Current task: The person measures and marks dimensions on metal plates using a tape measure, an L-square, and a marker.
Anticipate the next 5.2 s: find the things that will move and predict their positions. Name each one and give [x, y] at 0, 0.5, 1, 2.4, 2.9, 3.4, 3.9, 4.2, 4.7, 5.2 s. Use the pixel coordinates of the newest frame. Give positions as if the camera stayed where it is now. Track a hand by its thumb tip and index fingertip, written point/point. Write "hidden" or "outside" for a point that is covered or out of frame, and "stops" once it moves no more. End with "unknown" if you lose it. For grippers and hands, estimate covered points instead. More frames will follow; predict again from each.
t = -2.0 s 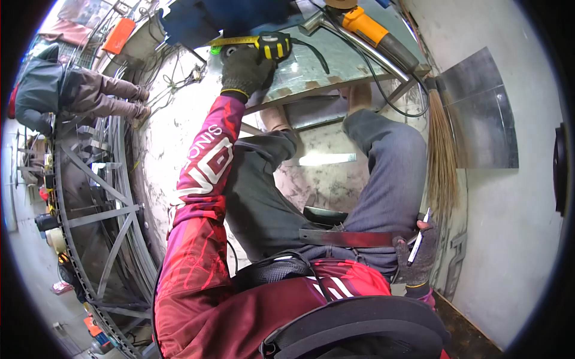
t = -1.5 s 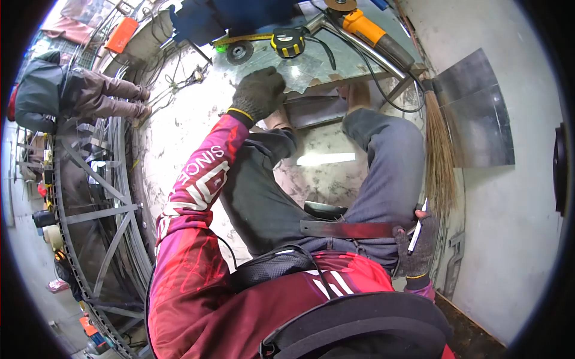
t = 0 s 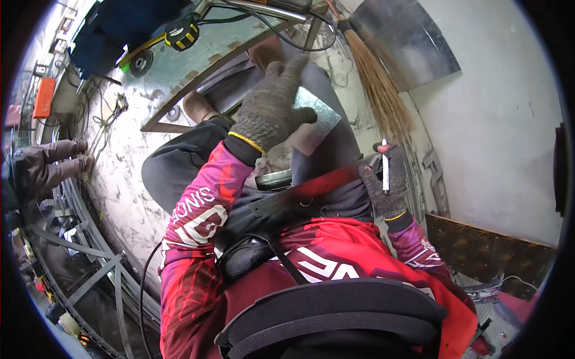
small square galvanized metal plate: [312, 121] [303, 107] [303, 108] [319, 116] stops
steel L-square: [331, 182] [325, 126] [308, 109] [314, 116] [311, 115] stops
white marker pen: [385, 167] [380, 89] [358, 64] [354, 64] [356, 66] [355, 64] stops
left hand: [307, 114]/[305, 64] [291, 101]/[283, 92] [296, 122]/[297, 97] [290, 106]/[288, 113] [293, 128]/[298, 111] [297, 135]/[309, 113] [295, 134]/[307, 130] [295, 132]/[307, 123] [296, 129]/[310, 114] [298, 133]/[309, 110]
right hand: [366, 167]/[382, 149] [360, 95]/[366, 75] [337, 72]/[342, 53] [335, 70]/[340, 54] stops

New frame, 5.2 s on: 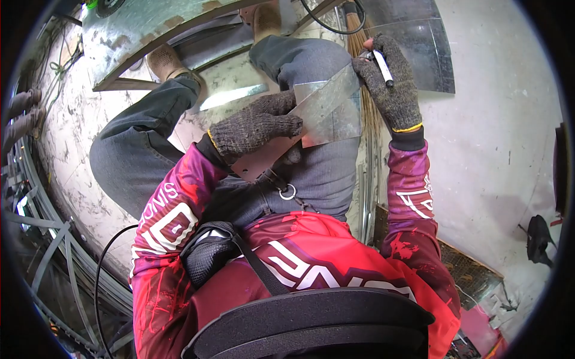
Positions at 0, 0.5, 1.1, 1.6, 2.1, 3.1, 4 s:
left hand: [301, 130]/[319, 105] [300, 126]/[313, 116] [298, 129]/[308, 119] [297, 132]/[302, 126] [298, 125]/[307, 122] [307, 130]/[313, 103] [305, 129]/[312, 103]

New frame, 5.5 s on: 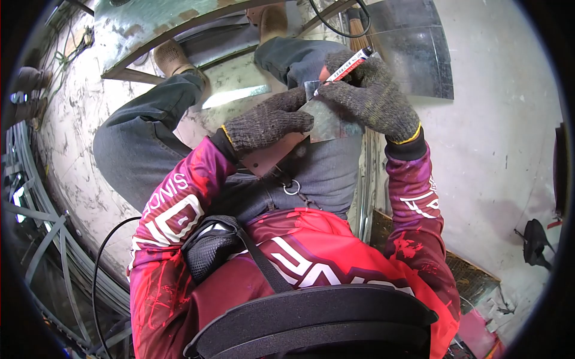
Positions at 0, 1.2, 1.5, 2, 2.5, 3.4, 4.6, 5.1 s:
white marker pen: [344, 71] [364, 49] [373, 46] [342, 65] [342, 63] [392, 92] [392, 90] [390, 82]
left hand: [309, 127]/[320, 103] [305, 127]/[308, 123] [309, 123]/[313, 117] [309, 125]/[313, 124] [304, 134]/[318, 110] [307, 100]/[305, 94] [295, 134]/[292, 128] [298, 121]/[293, 117]
right hand: [322, 94]/[326, 77] [345, 59]/[350, 58] [354, 63]/[355, 51] [321, 90]/[325, 71] [320, 84]/[320, 68] [380, 100]/[379, 82] [378, 95]/[378, 79] [379, 81]/[381, 71]

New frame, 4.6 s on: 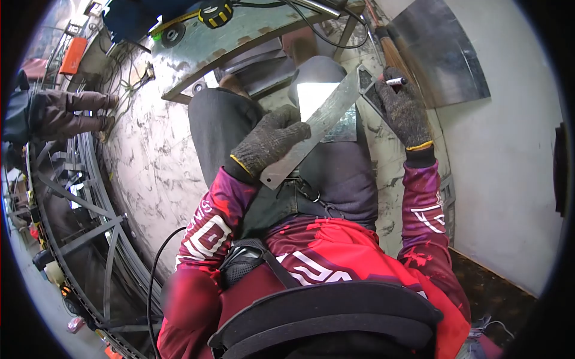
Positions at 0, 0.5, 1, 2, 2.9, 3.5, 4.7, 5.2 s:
white marker pen: [393, 82] [388, 74] [392, 70] [390, 62] [384, 55] [381, 53] stops
left hand: [303, 132]/[302, 128] [306, 121]/[303, 120] [304, 116]/[309, 110] [304, 91]/[307, 98] stops
right hand: [381, 90]/[376, 75] [376, 75]/[378, 67] [375, 77]/[377, 63] [374, 71]/[374, 58] [366, 62]/[367, 54] [363, 59]/[364, 52] stops

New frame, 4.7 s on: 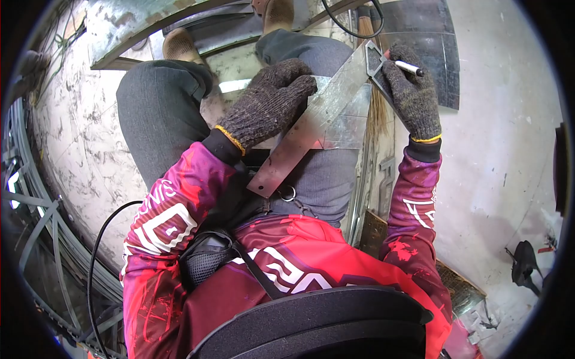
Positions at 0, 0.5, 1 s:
left hand: [312, 81]/[306, 90] [312, 87]/[305, 91] [311, 134]/[315, 117]

